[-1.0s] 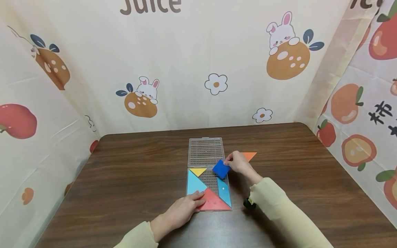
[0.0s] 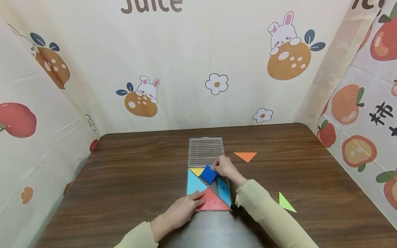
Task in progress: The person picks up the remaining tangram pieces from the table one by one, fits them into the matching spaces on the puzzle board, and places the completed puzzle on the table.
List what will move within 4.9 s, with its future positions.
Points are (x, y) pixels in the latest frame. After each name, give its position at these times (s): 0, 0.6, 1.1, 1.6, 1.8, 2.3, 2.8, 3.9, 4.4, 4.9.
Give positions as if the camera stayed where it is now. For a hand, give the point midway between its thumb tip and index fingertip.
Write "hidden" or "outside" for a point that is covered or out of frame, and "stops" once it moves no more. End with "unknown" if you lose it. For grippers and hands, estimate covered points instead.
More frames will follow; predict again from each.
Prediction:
left hand: (204, 206) (204, 206) (204, 206) (204, 207) (204, 204) (206, 192) stops
right hand: (212, 170) (211, 172) (210, 175) (213, 174) (215, 173) (231, 175) (253, 181) (284, 201) stops

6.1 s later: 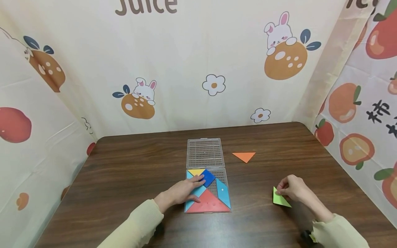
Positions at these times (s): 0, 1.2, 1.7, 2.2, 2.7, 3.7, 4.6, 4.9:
lime green triangle tangram piece: (279, 198) (240, 186) (228, 187) (219, 185) (215, 185) stops
right hand: (280, 195) (241, 182) (229, 182) (221, 181) (218, 181) (216, 184) (218, 185) (219, 184)

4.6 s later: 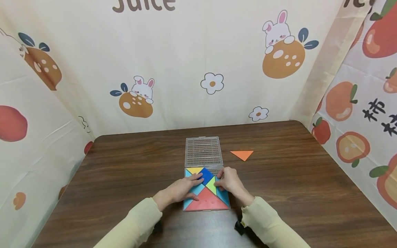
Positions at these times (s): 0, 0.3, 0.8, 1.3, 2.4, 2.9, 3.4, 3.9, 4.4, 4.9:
orange triangle tangram piece: (243, 154) (243, 154) (243, 154) (243, 154) (241, 154) (242, 158) (244, 164) (246, 168) (245, 168) (243, 168)
left hand: (202, 191) (202, 191) (205, 193) (210, 196) unknown
right hand: (216, 183) (218, 182) (220, 184) (225, 183) (242, 159) (245, 163) (245, 167) (247, 170) (244, 171) (243, 175)

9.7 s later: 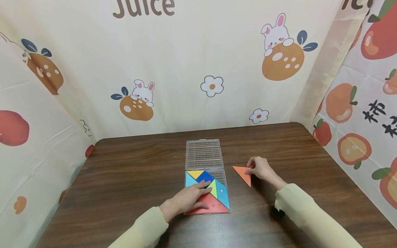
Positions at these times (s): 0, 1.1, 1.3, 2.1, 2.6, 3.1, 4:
orange triangle tangram piece: (244, 174) (234, 173) (231, 173) (221, 171) (217, 172) stops
right hand: (248, 171) (237, 168) (234, 167) (224, 166) (220, 168) (220, 169) (220, 171)

